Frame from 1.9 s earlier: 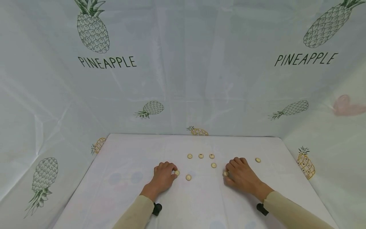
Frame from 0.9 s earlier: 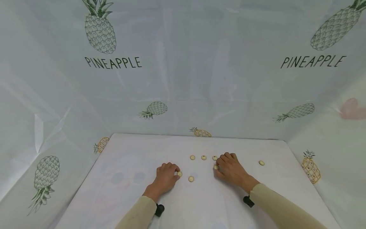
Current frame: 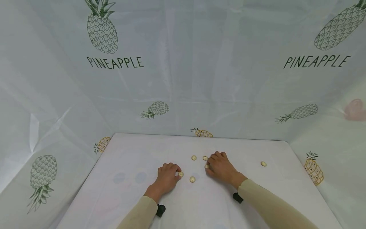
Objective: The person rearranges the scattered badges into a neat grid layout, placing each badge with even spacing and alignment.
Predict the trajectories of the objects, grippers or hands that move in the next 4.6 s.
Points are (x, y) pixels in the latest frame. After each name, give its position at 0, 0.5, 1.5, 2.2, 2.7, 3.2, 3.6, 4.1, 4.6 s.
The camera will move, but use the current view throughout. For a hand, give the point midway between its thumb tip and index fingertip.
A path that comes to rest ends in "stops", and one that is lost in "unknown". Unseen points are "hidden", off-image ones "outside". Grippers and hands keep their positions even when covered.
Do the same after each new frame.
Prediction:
right hand: (210, 169) (210, 169) (209, 170) (227, 162) (244, 162) (264, 163) (269, 166) (264, 168) (263, 168)

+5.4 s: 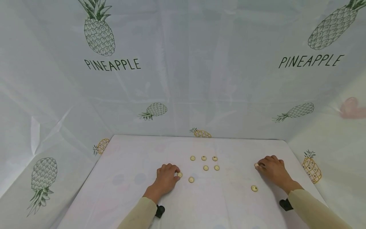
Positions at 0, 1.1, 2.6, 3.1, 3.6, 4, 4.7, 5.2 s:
round gold badge: (257, 165) (238, 162) (201, 167) (195, 168) stops
right hand: (261, 169) (242, 164) (204, 170) (197, 170) (195, 171) (195, 171) (201, 165) (221, 162)

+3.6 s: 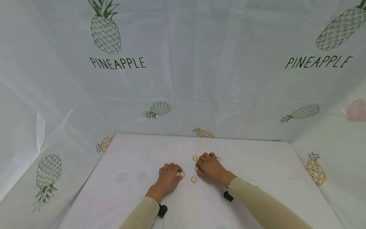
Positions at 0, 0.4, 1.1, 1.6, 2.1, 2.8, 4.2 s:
right hand: (198, 171) (198, 171) (204, 165) (224, 163) (240, 169) (262, 189) (257, 192)

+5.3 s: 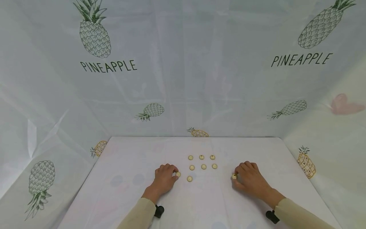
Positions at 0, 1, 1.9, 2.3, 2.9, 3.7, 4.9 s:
round gold badge with dark mark: (234, 177) (219, 177) (217, 176) (217, 176) (216, 176) hidden (217, 176)
right hand: (238, 180) (223, 180) (220, 180) (220, 179) (219, 177) (194, 178) (192, 181)

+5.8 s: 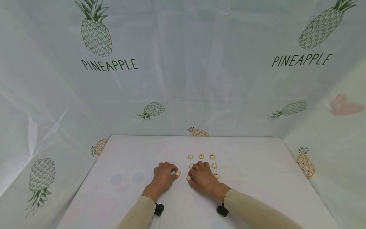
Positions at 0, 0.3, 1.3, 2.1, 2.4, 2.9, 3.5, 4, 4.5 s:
round gold badge: (189, 178) (190, 176) (208, 175) (205, 175) stops
round gold badge: (178, 173) (178, 173) (178, 173) (178, 173) (178, 173) (178, 173) (179, 173) (183, 174) (190, 175)
left hand: (178, 176) (178, 176) (178, 176) (178, 177) (178, 177) (178, 177) (179, 177) (183, 178) (191, 179)
right hand: (190, 181) (192, 177) (211, 177) (207, 178) stops

